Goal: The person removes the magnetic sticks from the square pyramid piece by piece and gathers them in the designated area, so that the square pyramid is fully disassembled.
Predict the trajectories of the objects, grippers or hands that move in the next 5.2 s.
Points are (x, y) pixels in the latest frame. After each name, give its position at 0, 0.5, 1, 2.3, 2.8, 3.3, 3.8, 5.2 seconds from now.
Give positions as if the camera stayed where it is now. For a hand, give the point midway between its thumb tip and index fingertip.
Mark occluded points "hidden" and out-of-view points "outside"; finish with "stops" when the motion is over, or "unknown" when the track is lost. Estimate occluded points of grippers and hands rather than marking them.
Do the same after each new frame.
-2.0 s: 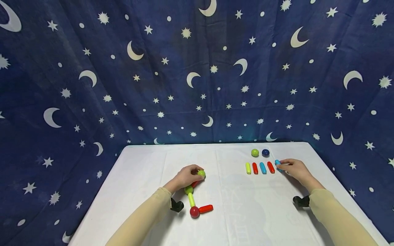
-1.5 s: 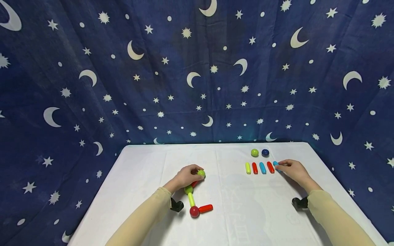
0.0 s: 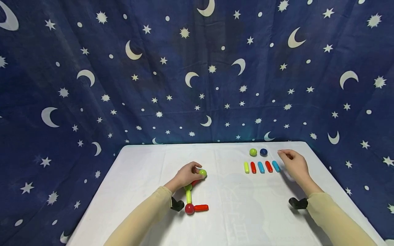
green magnetic ball: (203, 174) (212, 178) (211, 177) (212, 179) (219, 171) (264, 145) (275, 151) (273, 152)
red magnetic stick: (195, 182) (203, 180) stops
red magnetic ball: (190, 209) (186, 205) stops
left hand: (205, 174) (208, 180) (205, 183) stops
right hand: (281, 153) (227, 170) (213, 178) (213, 179) (221, 171) (266, 146) (279, 151) (278, 153)

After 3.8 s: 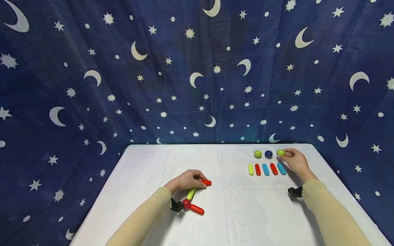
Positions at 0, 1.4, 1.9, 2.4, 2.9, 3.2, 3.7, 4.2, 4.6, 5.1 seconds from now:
red magnetic stick: (206, 182) (205, 183) (206, 182) (206, 182) (205, 183) (205, 183) (217, 187) stops
green magnetic ball: hidden hidden hidden hidden (195, 183) (195, 183) (208, 181) stops
yellow magnetic stick: (191, 193) (191, 194) (192, 193) (192, 193) (191, 194) (191, 195) (199, 189) stops
red magnetic ball: (187, 204) (187, 203) (187, 204) (187, 204) (186, 204) (186, 204) (192, 194) stops
left hand: (207, 186) (207, 186) (207, 186) (207, 186) (204, 183) (198, 184) (211, 183) stops
right hand: (285, 154) (284, 156) (283, 155) (284, 155) (289, 148) (269, 145) (220, 183) (217, 188) stops

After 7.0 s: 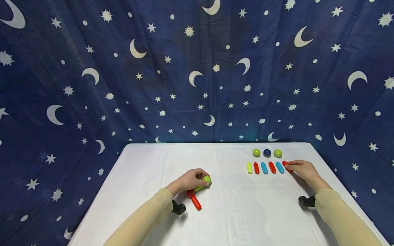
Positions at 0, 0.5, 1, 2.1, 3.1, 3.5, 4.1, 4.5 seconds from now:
green magnetic ball: (207, 180) (207, 180) (207, 181) (216, 184) (217, 186) (217, 186) (218, 186) (221, 182)
yellow magnetic stick: (198, 188) (198, 188) (198, 188) (206, 183) stops
red magnetic ball: (190, 193) (190, 193) (191, 194) (198, 181) stops
red magnetic stick: (196, 203) (196, 203) (196, 203) (194, 195) stops
right hand: (292, 167) (292, 167) (296, 163) (217, 185) (218, 188) (217, 188) (219, 187) (223, 182)

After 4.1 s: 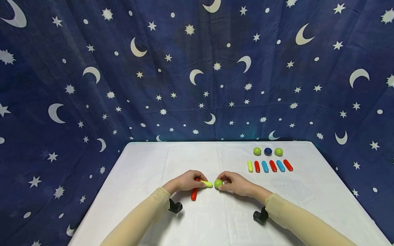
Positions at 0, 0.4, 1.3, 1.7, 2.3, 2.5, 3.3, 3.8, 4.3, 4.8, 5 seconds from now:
green magnetic ball: (219, 184) (221, 180) (284, 147) (291, 150) stops
left hand: (208, 186) (207, 187) (207, 187) (207, 187) (207, 187) (208, 187) (208, 187) (208, 187) (208, 187) (203, 182) (200, 182)
right hand: (220, 185) (223, 181) (288, 147) (295, 150) (295, 153) (294, 154) (295, 153) (295, 153) (300, 150) (282, 140) (258, 148)

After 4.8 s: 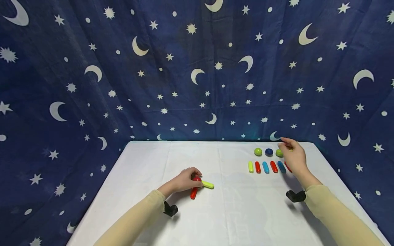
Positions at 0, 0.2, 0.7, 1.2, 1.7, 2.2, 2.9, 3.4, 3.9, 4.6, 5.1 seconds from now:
yellow magnetic stick: (208, 184) (207, 185) (216, 186) (216, 186) (216, 186) (221, 183) (292, 157) (299, 163) (297, 165) stops
red magnetic ball: (197, 180) (196, 181) (208, 179) stops
red magnetic stick: (194, 193) (193, 193) (201, 190) stops
left hand: (203, 182) (200, 182) (211, 181) stops
right hand: (284, 141) (258, 149) (220, 185) (217, 188) (218, 189) (223, 183) (296, 156) (305, 164) (303, 166) (303, 167) (308, 164)

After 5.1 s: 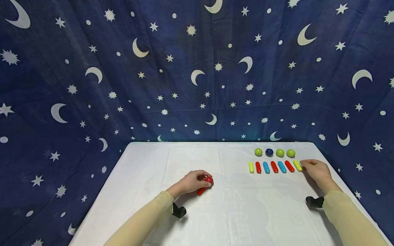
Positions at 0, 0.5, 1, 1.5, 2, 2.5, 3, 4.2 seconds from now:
red magnetic ball: (209, 181) (210, 182) (211, 182) (211, 182) (211, 182) (211, 183) (212, 184) (296, 148)
left hand: (212, 183) (211, 183) (207, 184) (204, 186) stops
right hand: (308, 164) (285, 152) (227, 175) (216, 181) (213, 183) (211, 185) (212, 187) (300, 148)

